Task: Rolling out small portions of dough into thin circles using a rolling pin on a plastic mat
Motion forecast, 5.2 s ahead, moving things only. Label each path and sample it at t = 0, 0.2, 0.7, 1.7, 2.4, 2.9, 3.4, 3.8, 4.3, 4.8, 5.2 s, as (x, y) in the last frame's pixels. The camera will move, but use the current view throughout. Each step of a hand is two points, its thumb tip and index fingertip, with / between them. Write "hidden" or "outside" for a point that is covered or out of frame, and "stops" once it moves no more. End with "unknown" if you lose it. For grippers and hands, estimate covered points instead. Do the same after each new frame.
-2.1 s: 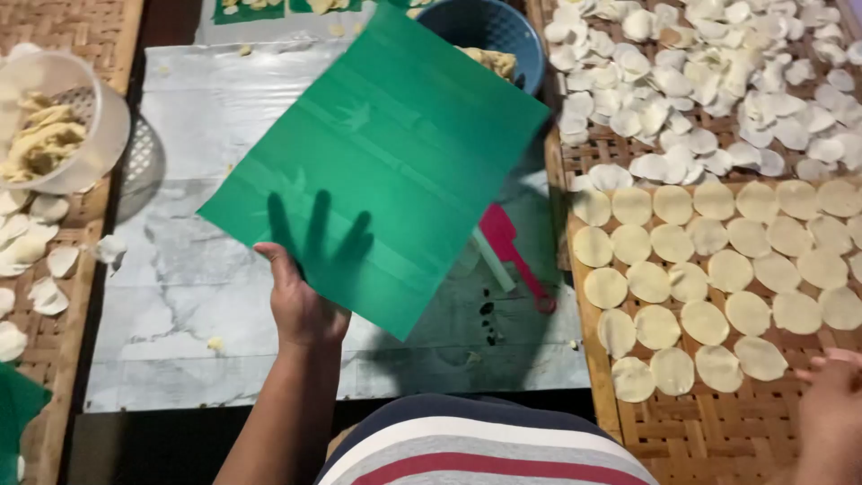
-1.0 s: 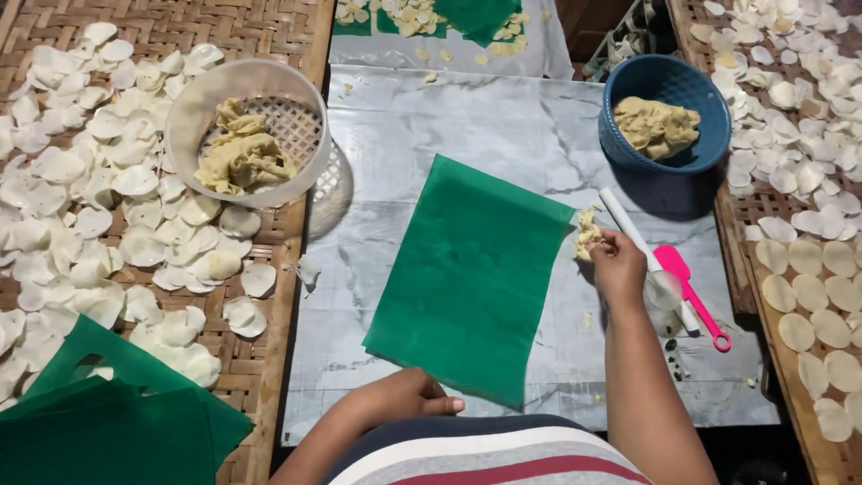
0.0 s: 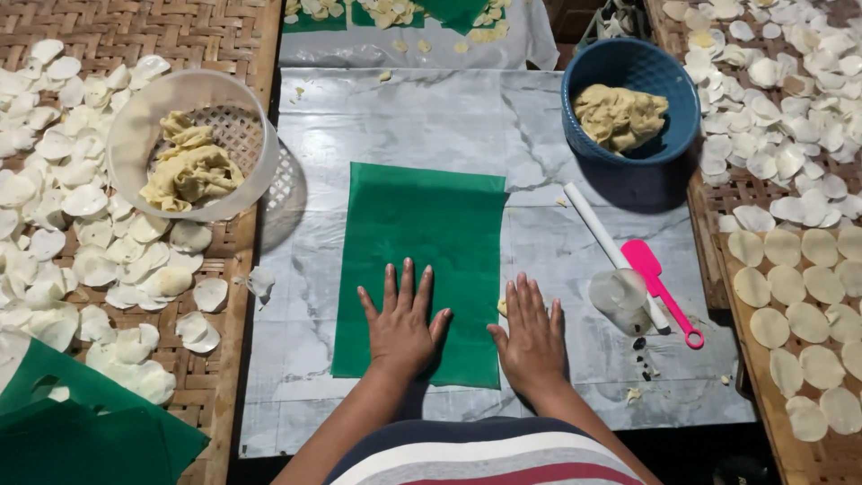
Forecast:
green plastic mat: (422, 269) (425, 272) (425, 272) (425, 272) (436, 270) (436, 251) stops
small portion of yellow dough: (504, 306) (503, 308) (502, 313) hidden (472, 293) (477, 267) (450, 277) stops
white rolling pin: (614, 255) (614, 255) (614, 255) (609, 236) (515, 295) (490, 255) (465, 262) (500, 274) (486, 283) (485, 279) (484, 287)
left hand: (450, 312)/(430, 269) (450, 313)/(431, 270) (450, 312)/(430, 271) (489, 292)/(476, 252) (449, 269)/(440, 229) (483, 311)/(431, 263) (452, 314)/(416, 265) (429, 241)/(411, 204) (440, 257)/(425, 218) (439, 246)/(417, 212) (444, 271)/(424, 231)
right hand: (487, 325)/(509, 285) (484, 254)/(508, 222) (502, 330)/(510, 289) (610, 247)/(618, 240) (499, 303)/(495, 285) (481, 278)/(500, 262) (451, 290)/(472, 283) (473, 285)/(491, 276) (486, 265)/(495, 230) (473, 251)/(488, 215) (472, 300)/(488, 272)

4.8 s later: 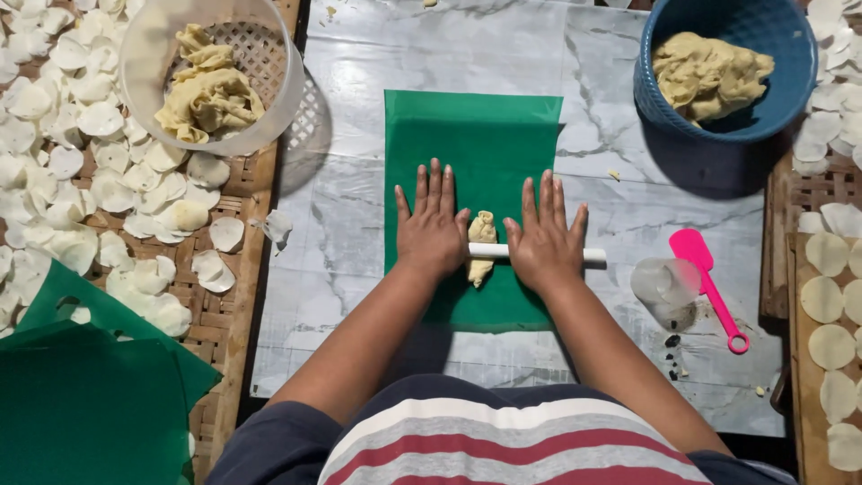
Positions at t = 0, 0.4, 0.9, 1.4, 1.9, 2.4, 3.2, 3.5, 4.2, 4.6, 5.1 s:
white rolling pin: (512, 252) (510, 263) (507, 272) (503, 270) (503, 268) (503, 286) (497, 277) (496, 260) (495, 263) stops
left hand: (468, 211)/(449, 171) (470, 241)/(453, 194) (447, 251)/(450, 200) (456, 225)/(437, 183) (455, 219)/(436, 176) (467, 340)/(444, 271) (440, 247)/(436, 208) (445, 220)/(435, 179) (450, 226)/(434, 183) (438, 195)/(415, 154) (448, 204)/(424, 162)
right hand: (505, 221)/(528, 183) (495, 275)/(518, 246) (501, 281)/(508, 265) (501, 227)/(522, 186) (498, 225)/(522, 182) (520, 297)/(515, 278) (499, 285)/(509, 274) (493, 238)/(517, 196) (488, 248)/(523, 204) (538, 215)/(554, 190) (516, 224)/(539, 187)

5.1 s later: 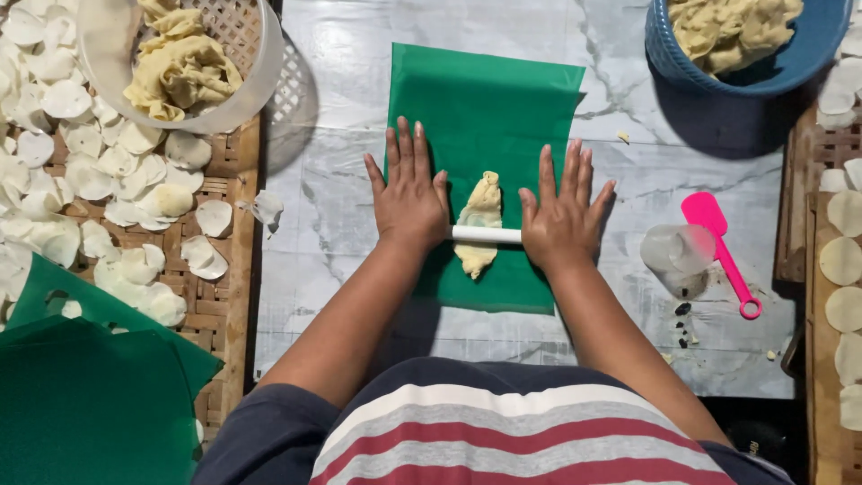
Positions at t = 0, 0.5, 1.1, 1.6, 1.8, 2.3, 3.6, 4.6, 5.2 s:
white rolling pin: (493, 236) (495, 240) (505, 241) (480, 275) (485, 262) (485, 274) (488, 247) (484, 274) (480, 294)
left hand: (446, 173)/(419, 128) (439, 196)/(414, 152) (439, 212)/(433, 170) (434, 245)/(434, 197) (444, 230)/(440, 182) (443, 249)/(441, 201) (438, 213)/(434, 165) (435, 243)/(432, 192) (441, 258)/(428, 211)
right hand: (520, 191)/(544, 150) (514, 205)/(539, 164) (516, 250)/(522, 232) (488, 287)/(501, 247) (488, 248)/(513, 210) (486, 266)/(517, 227) (487, 249)/(517, 204) (522, 249)/(532, 213) (519, 276)/(535, 239)

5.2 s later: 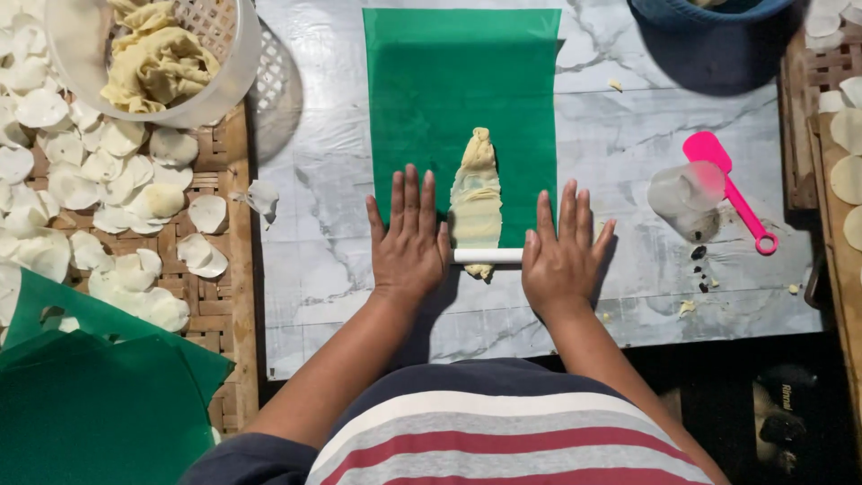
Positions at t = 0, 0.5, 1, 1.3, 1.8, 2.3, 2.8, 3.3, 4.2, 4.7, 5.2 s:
white rolling pin: (493, 256) (488, 260) (485, 291) (476, 264) (467, 228) (481, 213) (474, 183) (471, 177) (470, 156) (473, 156) (465, 138)
left hand: (448, 223)/(430, 174) (445, 233)/(425, 185) (437, 297)/(444, 283) (446, 268)/(448, 258) (422, 236)/(426, 221) (438, 214)/(430, 178) (433, 148)/(421, 101) (437, 134)/(412, 83) (442, 161)/(441, 143) (444, 163)/(446, 135) (441, 147)/(450, 107)
right hand: (530, 234)/(542, 194) (521, 243)/(544, 203) (541, 282)/(533, 279) (544, 267)/(535, 250) (530, 239)/(529, 217) (507, 220)/(526, 174) (497, 157)/(512, 114) (494, 144)/(515, 92) (525, 168)/(520, 133) (518, 164)/(518, 150) (506, 143)/(510, 99)

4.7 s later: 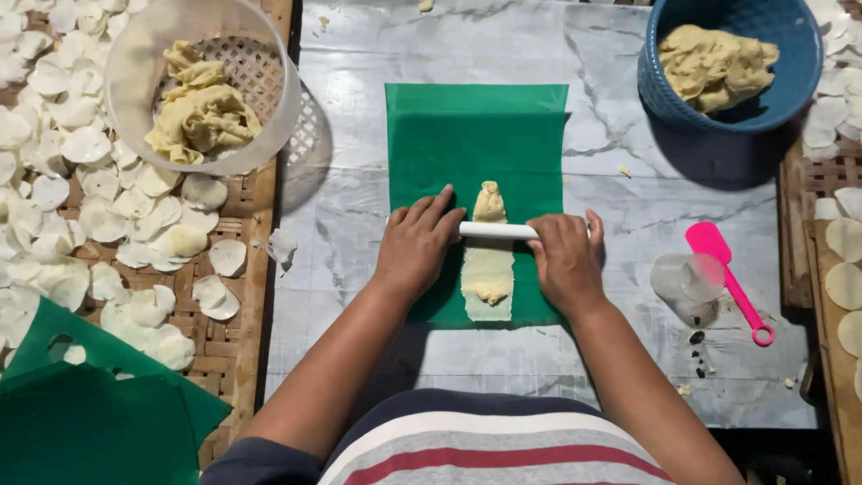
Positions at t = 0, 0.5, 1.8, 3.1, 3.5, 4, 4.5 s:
white rolling pin: (486, 230) (480, 214) (477, 222) (474, 200) (470, 194) (469, 171) (469, 186)
left hand: (458, 235)/(463, 210) (457, 220)/(469, 186) (462, 209)/(450, 165) (460, 203)/(462, 191) (461, 187)/(456, 149) (458, 132)/(450, 88) (461, 167)/(444, 122)
right hand: (528, 241)/(529, 227) (518, 222)/(526, 182) (501, 227)/(527, 178) (514, 176)/(530, 190) (521, 168)/(514, 119) (500, 116)/(514, 69) (498, 185)/(513, 167)

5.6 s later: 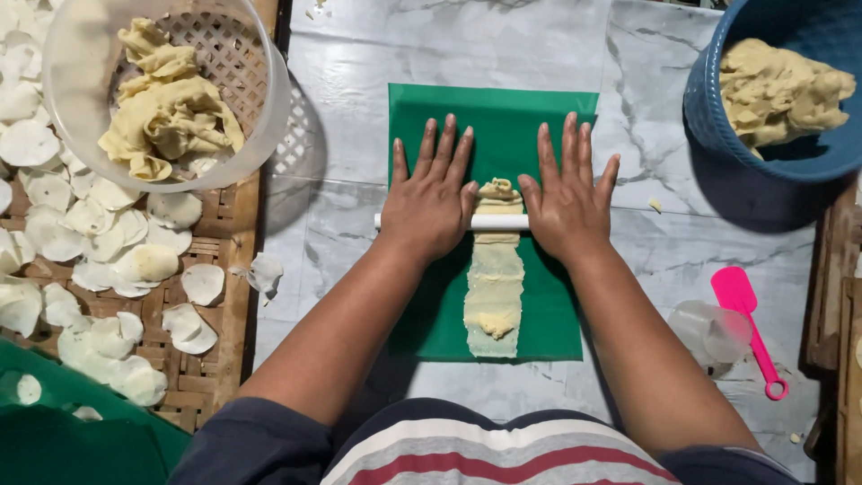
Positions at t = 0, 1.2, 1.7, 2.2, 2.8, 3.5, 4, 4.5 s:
white rolling pin: (481, 222) (482, 220) (478, 245) (479, 231) (485, 267) (486, 200) (488, 201) (489, 182)
left hand: (475, 186)/(471, 134) (467, 187)/(457, 141) (457, 220)/(458, 164) (469, 173)/(454, 115) (451, 272)/(444, 224) (466, 145)/(462, 91) (457, 193)/(450, 142) (456, 145)/(454, 90)
right hand: (521, 176)/(543, 128) (518, 203)/(544, 219) (532, 218)/(538, 192) (516, 172)/(550, 121) (524, 266)/(549, 218) (517, 132)/(545, 83) (530, 188)/(550, 142) (530, 135)/(543, 89)

